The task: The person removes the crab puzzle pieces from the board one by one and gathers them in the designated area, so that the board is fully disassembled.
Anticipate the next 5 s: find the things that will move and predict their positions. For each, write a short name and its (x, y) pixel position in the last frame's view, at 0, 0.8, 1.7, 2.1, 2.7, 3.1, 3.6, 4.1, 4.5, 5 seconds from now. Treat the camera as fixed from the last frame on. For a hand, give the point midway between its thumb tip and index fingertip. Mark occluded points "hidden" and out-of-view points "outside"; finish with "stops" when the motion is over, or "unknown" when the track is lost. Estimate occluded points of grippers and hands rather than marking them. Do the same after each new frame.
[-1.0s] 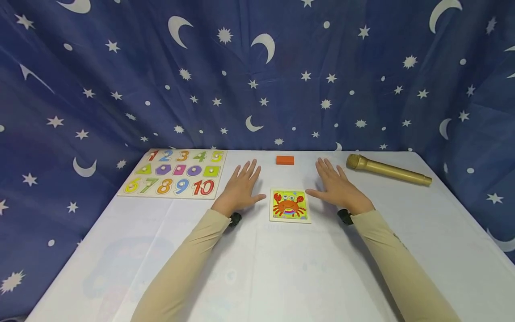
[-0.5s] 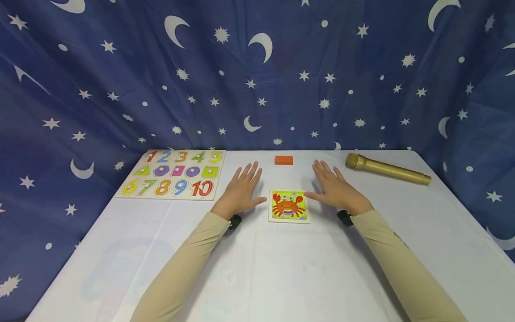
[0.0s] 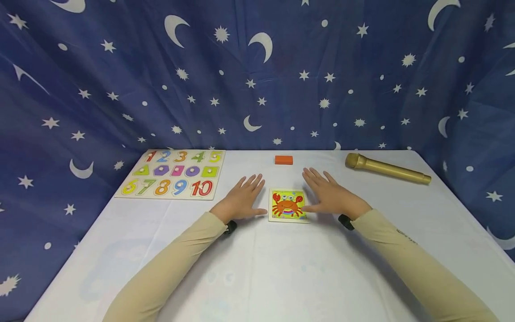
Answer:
right hand: (301, 191) (299, 209) (282, 196) (274, 192) (273, 194) (273, 195) (272, 195) (272, 195) (273, 196) (276, 196)

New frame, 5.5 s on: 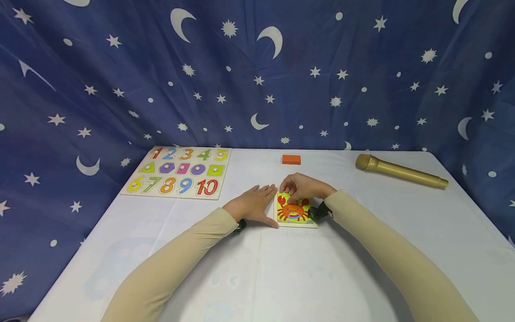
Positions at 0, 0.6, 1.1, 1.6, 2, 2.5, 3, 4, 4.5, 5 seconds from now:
puzzle piece with red crab claw: (282, 199) (283, 199) (283, 199) (283, 198) (282, 197) (313, 184) (331, 187) stops
right hand: (283, 198) (284, 199) (283, 200) (283, 199) (283, 197) (313, 185) (331, 187) (329, 187) (300, 193) (288, 200)

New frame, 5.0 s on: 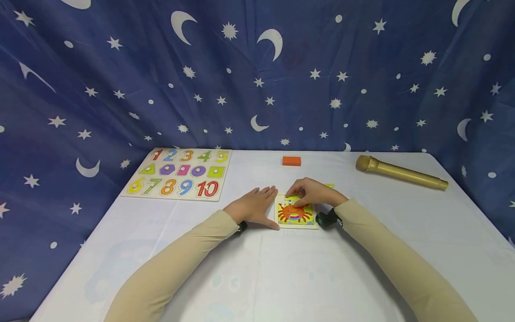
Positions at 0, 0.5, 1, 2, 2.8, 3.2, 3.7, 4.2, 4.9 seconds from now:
yellow puzzle piece with crab eyes: (294, 200) (294, 201) (293, 201) (293, 199) (293, 200) (295, 201) (320, 188) (343, 184) (343, 188)
right hand: (288, 201) (288, 202) (289, 202) (292, 200) (294, 202) (299, 202) (322, 191) (344, 185) (345, 189)

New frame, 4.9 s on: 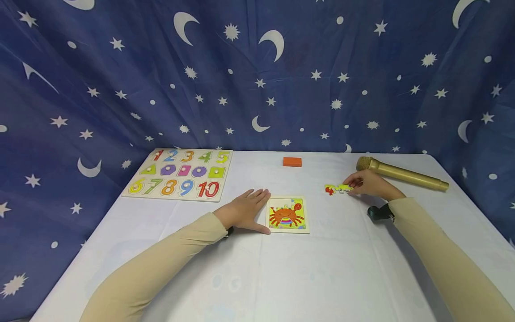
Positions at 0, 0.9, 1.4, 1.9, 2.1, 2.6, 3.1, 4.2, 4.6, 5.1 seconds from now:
right hand: (346, 189) (344, 187) (311, 191) (295, 207) (294, 208) (294, 210) (293, 209) (296, 204) stops

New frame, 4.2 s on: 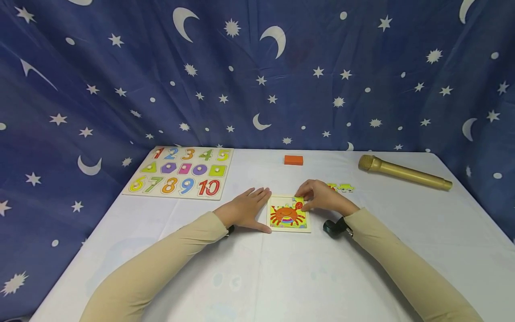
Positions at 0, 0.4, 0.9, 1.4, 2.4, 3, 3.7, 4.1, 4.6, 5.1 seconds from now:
puzzle piece with red crab claw: (299, 204) (299, 204) (299, 204) (299, 205) (299, 204) (298, 202) (300, 203) (299, 203) (315, 198) (358, 191)
right hand: (297, 204) (298, 203) (298, 203) (297, 204) (298, 203) (299, 203) (300, 204) (301, 204) (316, 200) (357, 192)

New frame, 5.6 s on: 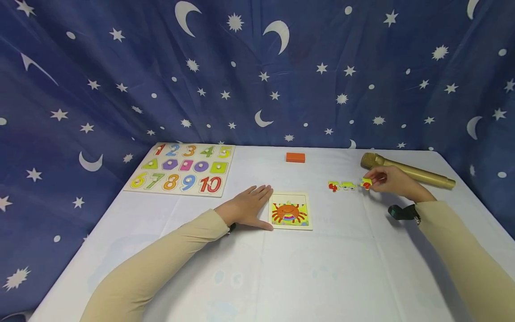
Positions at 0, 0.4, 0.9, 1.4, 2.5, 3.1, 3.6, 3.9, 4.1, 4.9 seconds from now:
right hand: (367, 185) (364, 188) (364, 188) (365, 188) (305, 198) (279, 208) stops

